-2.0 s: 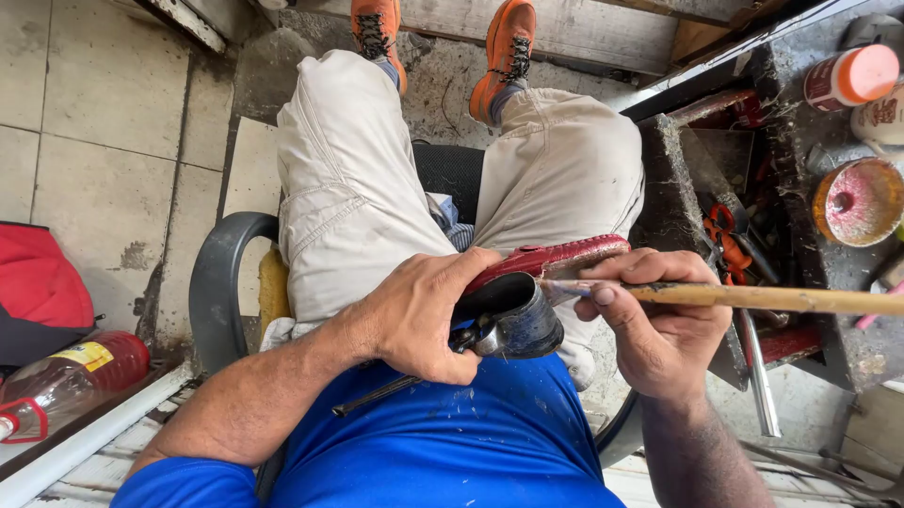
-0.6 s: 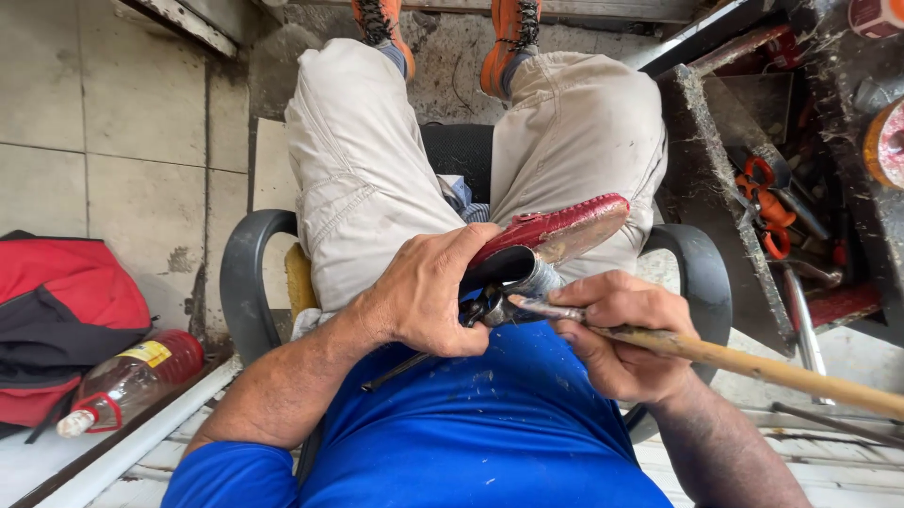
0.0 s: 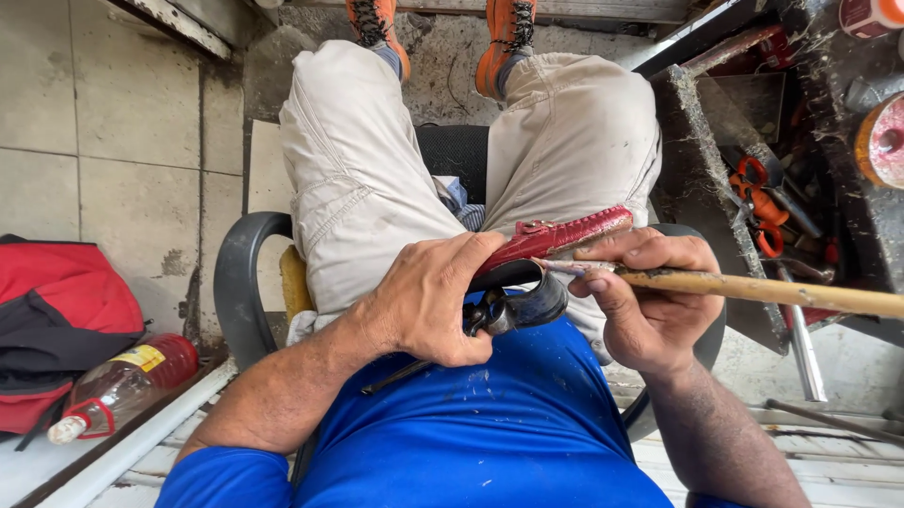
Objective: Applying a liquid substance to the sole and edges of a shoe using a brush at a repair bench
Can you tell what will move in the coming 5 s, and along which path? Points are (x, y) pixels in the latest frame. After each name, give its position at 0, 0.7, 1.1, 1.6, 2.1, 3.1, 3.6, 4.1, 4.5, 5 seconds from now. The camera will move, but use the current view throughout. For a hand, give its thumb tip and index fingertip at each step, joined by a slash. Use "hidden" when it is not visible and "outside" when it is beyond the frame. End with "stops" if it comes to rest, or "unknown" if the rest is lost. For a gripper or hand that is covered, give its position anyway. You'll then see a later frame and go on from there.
red loafer with peeling black sole: (534, 251) (527, 241) (518, 243) (495, 242) (487, 239) (480, 238) (477, 235) (524, 222) (532, 223) (547, 248)
long wooden-handled brush: (727, 286) (780, 282) (819, 248) (732, 196) (722, 235) outside outside (826, 267) (765, 248) (783, 303)
metal pincers: (428, 363) (422, 355) (416, 347) (383, 255) (375, 250) (380, 254) (376, 263) (407, 296) (407, 314) (471, 306)
left hand: (483, 328)/(511, 241) (481, 320)/(505, 231) (472, 313)/(492, 232) (432, 249)/(497, 214) (421, 242)/(482, 215) (411, 236)/(468, 209) (412, 240)/(472, 195) (461, 273)/(518, 202) (469, 292)/(501, 214) (477, 311)/(503, 237)
right hand: (597, 276)/(638, 265) (642, 217)/(689, 231) (690, 197)/(715, 203) (572, 234)/(614, 214) (612, 234)/(643, 225) outside outside (867, 262)/(811, 234) (623, 267)/(648, 256) (620, 291)/(659, 276)

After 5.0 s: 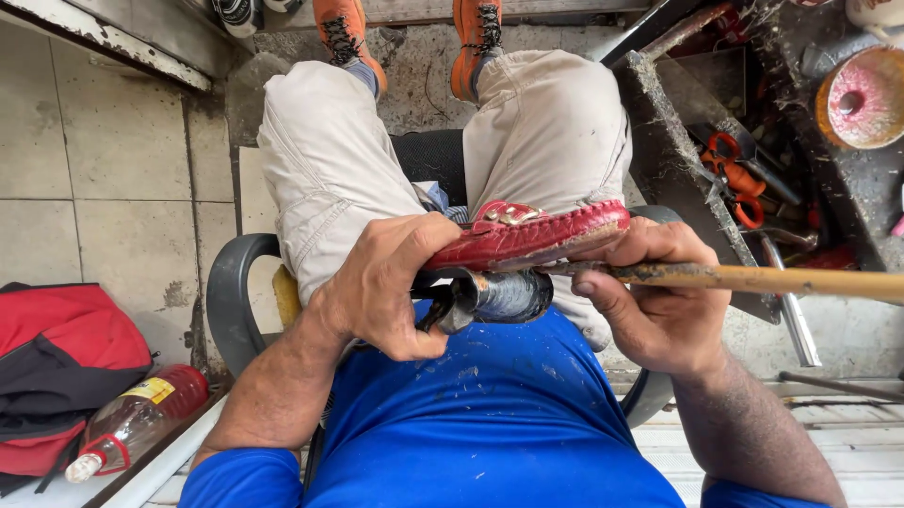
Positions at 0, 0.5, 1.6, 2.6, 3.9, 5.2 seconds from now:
red loafer with peeling black sole: (508, 247) (493, 200) (503, 220) (507, 202) (503, 195) (492, 183)
long wooden-handled brush: (734, 278) (728, 304) (705, 242) (715, 336) (735, 250) outside
metal pincers: (441, 310) (417, 325) (469, 287) (421, 331) (412, 320) (421, 288)
left hand: (449, 314)/(463, 241) (456, 286)/(454, 200) (478, 297)/(483, 216) (473, 281)/(482, 192) (468, 275)/(474, 192) (461, 246)/(467, 179)
right hand: (584, 282)/(618, 264) (582, 283)/(620, 274) (565, 256)/(617, 225) (548, 256)/(591, 259) (563, 187)/(602, 193) outside

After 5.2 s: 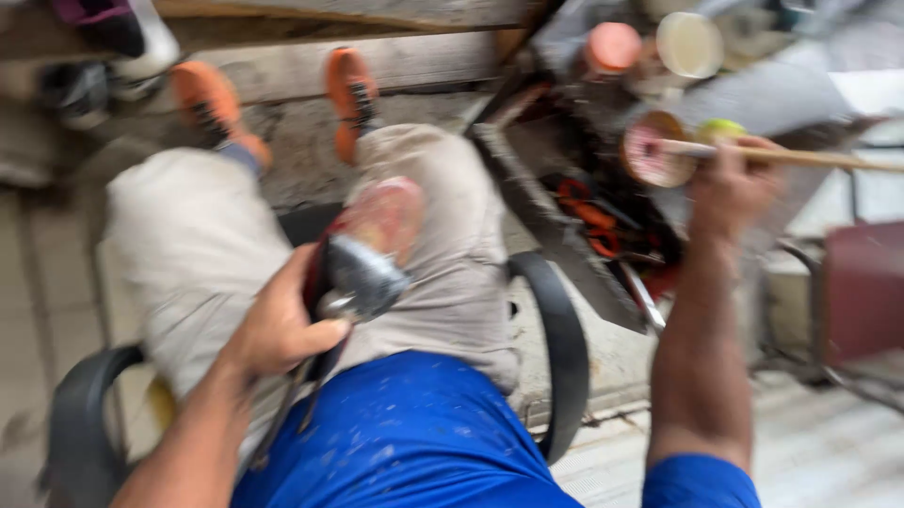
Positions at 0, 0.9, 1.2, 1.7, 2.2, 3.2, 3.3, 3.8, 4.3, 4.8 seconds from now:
red loafer with peeling black sole: (364, 254) (375, 268) (376, 268) (371, 260) (371, 283) (367, 306) (371, 308) (367, 277) (379, 228) (412, 233)
long wooden-handled brush: (784, 157) (518, 246) (523, 242) (557, 254) (565, 267) (578, 352) (583, 378) (569, 343) (555, 283) (570, 225)
metal pincers: (304, 374) (296, 394) (297, 394) (286, 404) (315, 371) (336, 374) (342, 377) (321, 360) (314, 364) (337, 327)
left hand: (341, 322)/(339, 253) (362, 332)/(360, 264) (362, 331)/(360, 264) (347, 339)/(340, 258) (330, 375)/(329, 285) (344, 366)/(341, 313) (346, 368)/(343, 315) (339, 355)/(324, 275) (362, 305)/(353, 227) (392, 285)/(391, 210)
right hand: (723, 141)/(735, 144) (403, 269)/(423, 264) (414, 281)/(432, 270) (442, 282)/(467, 276) (452, 299)/(477, 282) (443, 337)/(462, 336) (438, 336)/(452, 337) (434, 340)/(455, 334) (419, 297)/(444, 286) (444, 253)/(464, 242)

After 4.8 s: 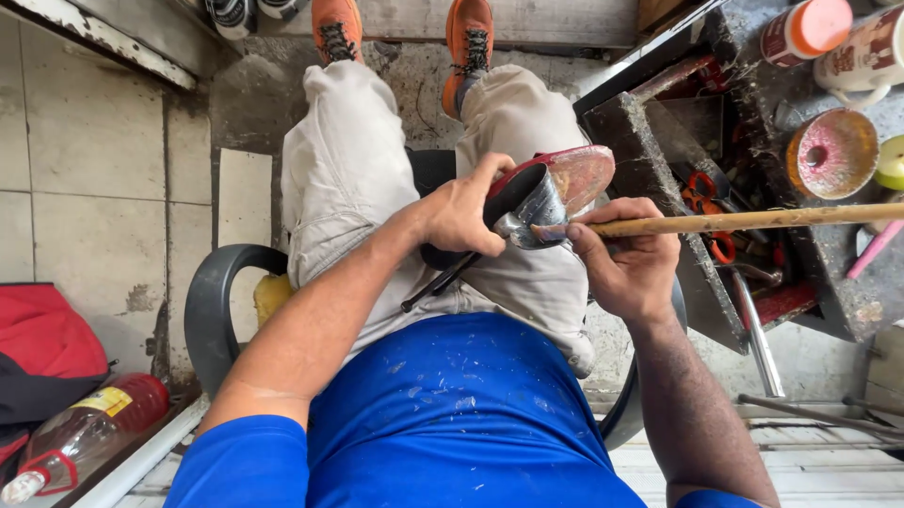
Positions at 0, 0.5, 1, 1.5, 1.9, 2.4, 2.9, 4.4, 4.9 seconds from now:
red loafer with peeling black sole: (534, 198) (516, 184) (505, 195) (514, 189) (528, 181) (547, 182) (525, 223) (506, 337) (504, 311)
long wooden-handled brush: (727, 222) (692, 189) (694, 164) (707, 167) (745, 167) (774, 182) outside (887, 230) outside
metal pincers: (452, 274) (476, 223) (454, 217) (442, 221) (389, 238) (389, 238) (389, 238) hidden hidden
left hand: (504, 245)/(516, 170) (468, 233)/(474, 218) (452, 232)/(469, 209) (457, 240)/(460, 174) (559, 235)/(517, 166) (569, 217)/(526, 159) (521, 270)/(510, 185) (542, 335)/(574, 298) (588, 320)/(558, 306)
right hand: (571, 224)/(595, 217) (547, 203)/(568, 196) (551, 198)/(571, 191) (555, 198)/(578, 191) (581, 188)/(607, 185) (605, 185)/(636, 175) outside outside outside/(899, 293)

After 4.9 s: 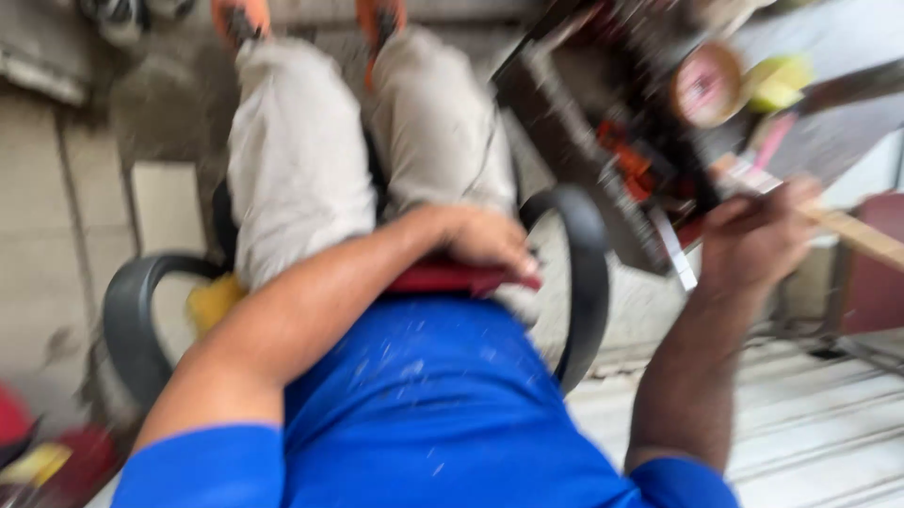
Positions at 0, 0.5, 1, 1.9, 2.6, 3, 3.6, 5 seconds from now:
red loafer with peeling black sole: (455, 277) (444, 266) (419, 333) (414, 355) (431, 340) (426, 342) (429, 342) (433, 337)
long wooden-handled brush: (826, 219) (881, 272) (628, 316) (627, 331) (365, 266) (711, 91) (352, 233) (682, 83)
left hand: (532, 270)/(505, 264) (488, 213)/(523, 204) (407, 274)/(465, 230) (411, 296)/(459, 259) (436, 262)/(470, 245) (435, 276)/(478, 249) (449, 260)/(454, 266) (451, 275)/(478, 257)
right hand: (790, 183)/(786, 198) (748, 217)/(778, 210) (480, 280)/(512, 278) (482, 282)/(499, 295) (467, 245)/(476, 256) (571, 158)/(628, 173) (473, 245)/(479, 249) (535, 154)/(578, 173)

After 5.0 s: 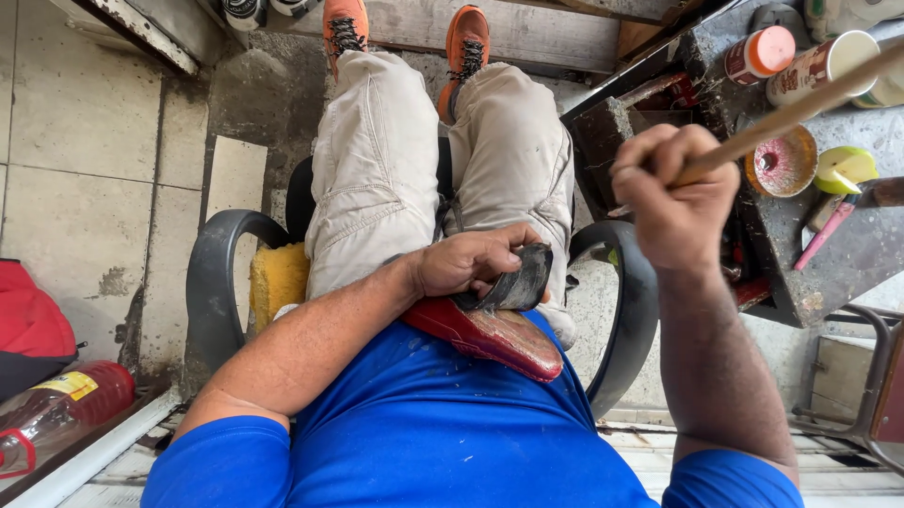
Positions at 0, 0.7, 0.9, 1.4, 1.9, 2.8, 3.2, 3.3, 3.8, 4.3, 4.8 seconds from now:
red loafer with peeling black sole: (484, 325) (488, 327) (489, 325) (485, 326) (488, 322) (488, 324) (503, 309) (492, 305) (349, 286) (369, 254) (366, 231)
long wooden-handled brush: (770, 127) (509, 169) (662, 129) (464, 233) (785, 174) (725, 296) outside outside (406, 166) (707, 117) outside
metal pincers: hidden hidden hidden hidden hidden hidden hidden hidden (440, 240) (563, 208) outside
left hand: (514, 269)/(540, 259) (516, 269)/(549, 263) (516, 268)/(546, 262) (518, 265)/(542, 254) (513, 267)/(539, 263) (515, 264)/(544, 254) (513, 258)/(544, 253) (488, 248)/(520, 238) (298, 232)/(364, 213) (316, 176)/(345, 180) (320, 161)/(346, 165)
right hand: (618, 171)/(657, 193) (552, 245)/(570, 238) (595, 205)/(619, 219) (559, 251)/(562, 249) (675, 177)/(700, 199) (564, 279)/(587, 285) (867, 178)/(886, 187) (812, 205)/(831, 198) (450, 227)/(465, 218) (614, 260)/(620, 249) outside

